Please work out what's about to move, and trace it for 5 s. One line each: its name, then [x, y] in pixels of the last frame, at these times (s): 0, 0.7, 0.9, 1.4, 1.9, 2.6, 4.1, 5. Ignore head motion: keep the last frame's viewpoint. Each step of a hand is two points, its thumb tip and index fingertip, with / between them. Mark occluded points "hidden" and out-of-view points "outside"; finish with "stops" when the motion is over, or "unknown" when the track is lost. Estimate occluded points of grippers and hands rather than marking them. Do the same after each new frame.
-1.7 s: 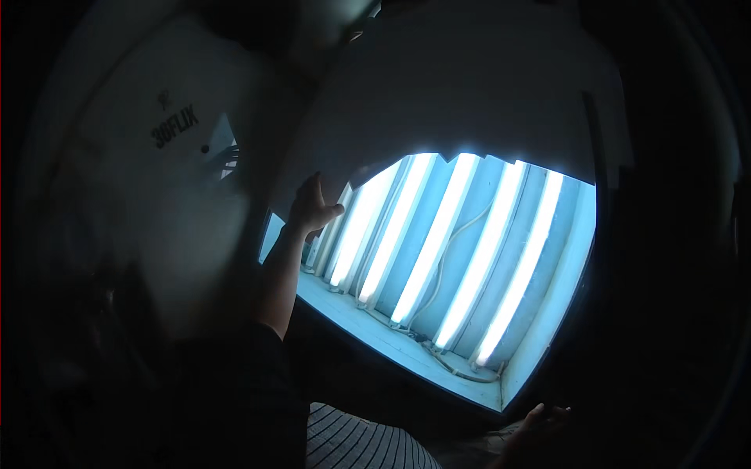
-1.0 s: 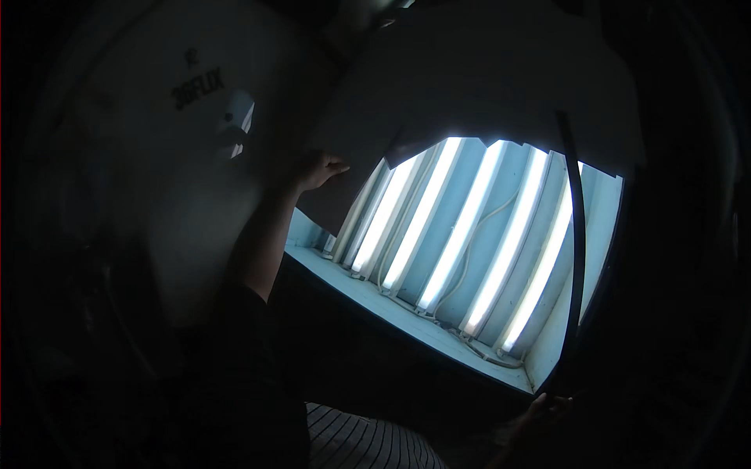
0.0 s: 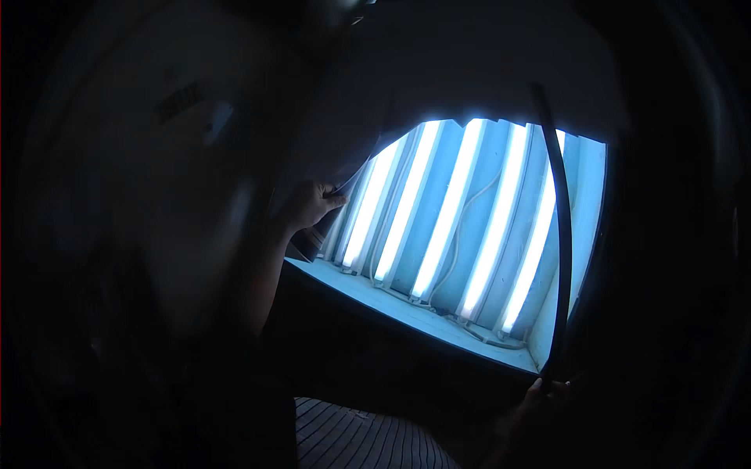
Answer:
long dark ruler: [563, 229] [510, 267] [494, 263] [492, 253] [495, 252] [495, 248] [495, 269] [493, 273]
pen: [561, 382] [557, 387] [557, 372] [542, 360] [540, 360] [538, 357] [540, 370] [537, 373]
blue illustrated cover sheet: [329, 176] [435, 291] [432, 272] [423, 271] stops
left hand: [344, 194]/[336, 195] [464, 244]/[451, 203] [449, 203]/[436, 170] [443, 200]/[432, 167] [463, 182]/[447, 146] unknown
right hand: [543, 380]/[555, 380] [529, 391]/[542, 386] [527, 375]/[540, 370] [513, 363]/[527, 353] [519, 363]/[528, 351] [516, 364]/[524, 352] [518, 374]/[527, 364] [517, 374]/[528, 366]

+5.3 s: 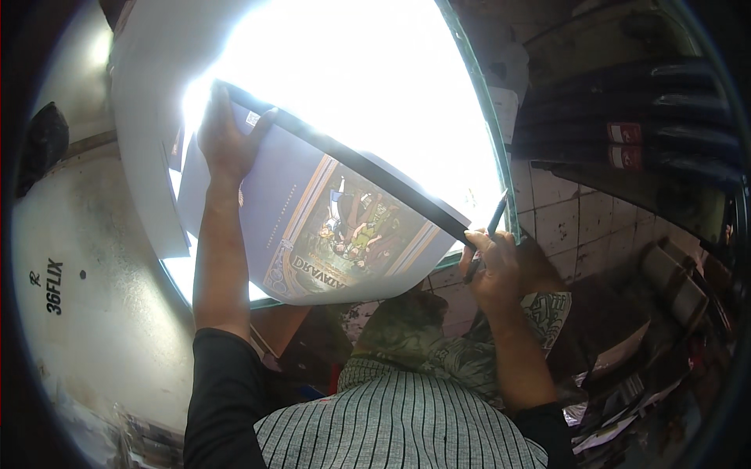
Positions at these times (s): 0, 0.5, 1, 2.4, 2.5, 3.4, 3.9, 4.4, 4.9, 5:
long dark ruler: [349, 156] [335, 145] hidden [349, 150] [341, 153] [438, 102] [359, 158] [357, 160] [352, 172] [356, 173]
pen: [490, 231] [399, 129] [244, 63] [498, 248] [523, 268] [558, 238] [522, 255] [519, 257] [506, 254] [506, 257]
blue illustrated cover sheet: [284, 209] [284, 209] [284, 209] [284, 209] [284, 209] [337, 143] stops
left hand: [270, 108]/[229, 84] [297, 130]/[223, 88] unknown
right hand: [467, 244]/[469, 229] [382, 129]/[381, 108] [230, 68]/[231, 60] [478, 240]/[473, 228] [504, 259]/[504, 243] [538, 227]/[546, 222] [497, 250]/[512, 243] [495, 248]/[508, 240] [490, 264]/[488, 249] [492, 265]/[488, 250]

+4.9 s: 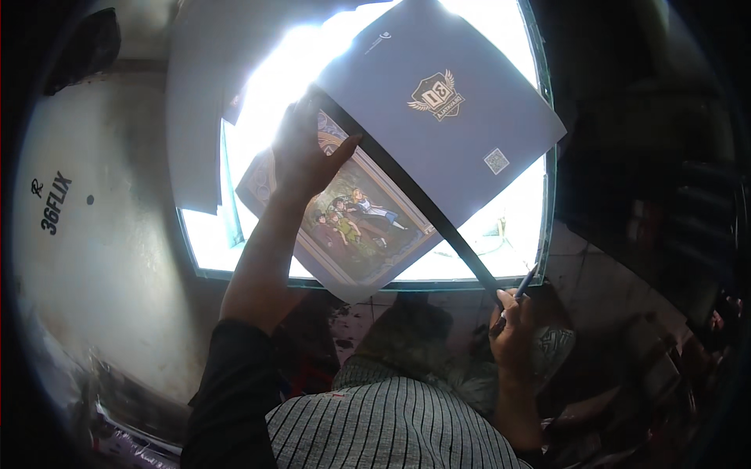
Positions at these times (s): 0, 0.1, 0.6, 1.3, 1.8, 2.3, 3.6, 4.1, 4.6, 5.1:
pen: [518, 295] [516, 297] [516, 298] [543, 213] [357, 65] [493, 245] [519, 296] stops
left hand: [358, 135]/[318, 92] [361, 135]/[320, 91] [363, 139]/[320, 92] [379, 152]/[324, 91] [383, 157]/[325, 92] [376, 152]/[319, 94] stops
right hand: [500, 301]/[503, 287] [501, 302]/[503, 287] [506, 301]/[504, 284] [531, 216]/[537, 198] [330, 71]/[335, 66] [486, 237]/[489, 234] [505, 302]/[505, 281] [506, 304]/[505, 281] [508, 304]/[504, 280] [502, 306]/[501, 279]

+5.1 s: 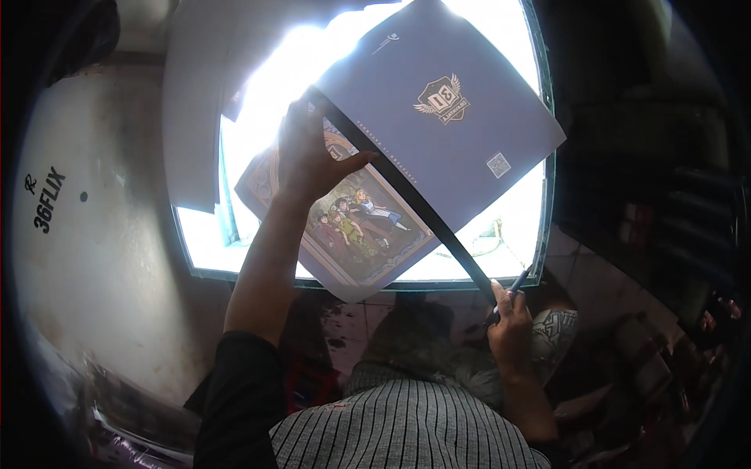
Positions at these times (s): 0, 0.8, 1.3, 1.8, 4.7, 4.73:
long dark ruler: [402, 188] [403, 188] [401, 175] [399, 182] [431, 129] [431, 131]
pen: [512, 293] [523, 228] [351, 88] [501, 285] [558, 225] [557, 226]
left hand: [375, 153]/[323, 93] [379, 157]/[326, 94] [379, 154]/[324, 98] [373, 158]/[316, 98] [370, 128]/[337, 91] [364, 126]/[331, 91]
right hand: [496, 304]/[495, 277] [516, 238]/[526, 210] [327, 88]/[329, 81] [491, 281]/[493, 272] [530, 245]/[537, 220] [527, 246]/[533, 220]

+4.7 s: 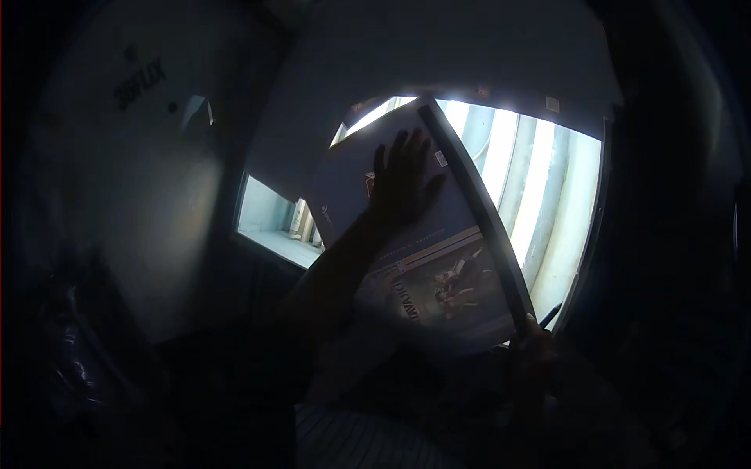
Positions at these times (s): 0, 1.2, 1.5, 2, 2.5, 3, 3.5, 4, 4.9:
long dark ruler: [483, 213] [464, 204] [463, 204] [463, 205] [471, 216] [473, 233] [472, 233] [470, 233] [465, 214]
pen: [543, 325] [525, 305] [526, 305] [527, 301] [539, 327] [542, 333] [540, 331] [537, 331] [541, 337]
left hand: [438, 186]/[427, 146] [427, 162]/[408, 123] [429, 161]/[410, 122] [431, 165]/[408, 123] [436, 168]/[411, 122] [430, 163]/[404, 113] [424, 160]/[400, 111] [423, 161]/[399, 112] [430, 169]/[397, 119]
right hand: [514, 331]/[527, 313] [503, 314]/[513, 295] [504, 314]/[515, 292] [503, 312]/[516, 292] [519, 334]/[528, 317] [517, 338]/[532, 324] [517, 335]/[533, 322] [513, 333]/[529, 322] [520, 335]/[531, 326]

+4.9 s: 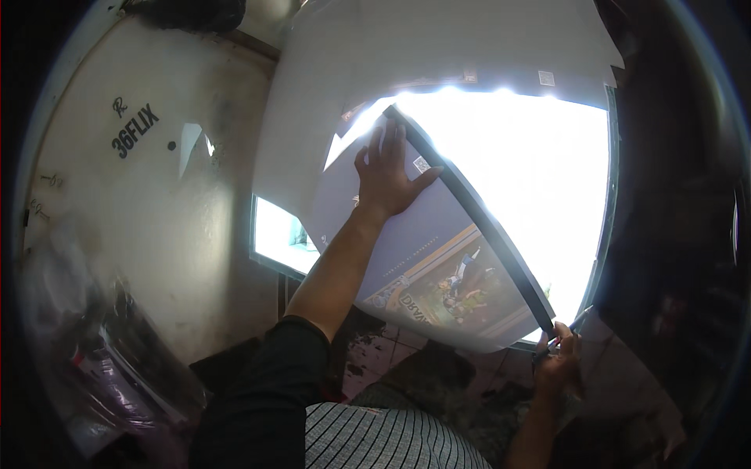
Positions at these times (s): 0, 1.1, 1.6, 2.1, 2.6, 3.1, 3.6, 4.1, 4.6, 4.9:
long dark ruler: [478, 213] [489, 232] [488, 233] [478, 214] [479, 212] [485, 228] [487, 235] [487, 234] [478, 213] hidden
pen: [568, 333] [568, 337] [565, 336] [567, 344] [566, 344] [565, 336] [564, 336] [565, 336] [573, 238] [435, 100]
left hand: [437, 171]/[397, 124] [435, 165]/[404, 119] [433, 163]/[402, 118] [436, 170]/[398, 124] [438, 169]/[399, 123] [435, 169]/[400, 115] [434, 169]/[399, 117] [437, 171]/[402, 117] [456, 183]/[406, 122] unknown
right hand: [546, 332]/[557, 322] [542, 336]/[560, 328] [543, 333]/[560, 325] [547, 336]/[562, 327] [548, 335]/[563, 326] [541, 333]/[557, 324] [541, 335]/[559, 325] [543, 334]/[560, 324] [575, 237]/[577, 219] [426, 102]/[427, 92]

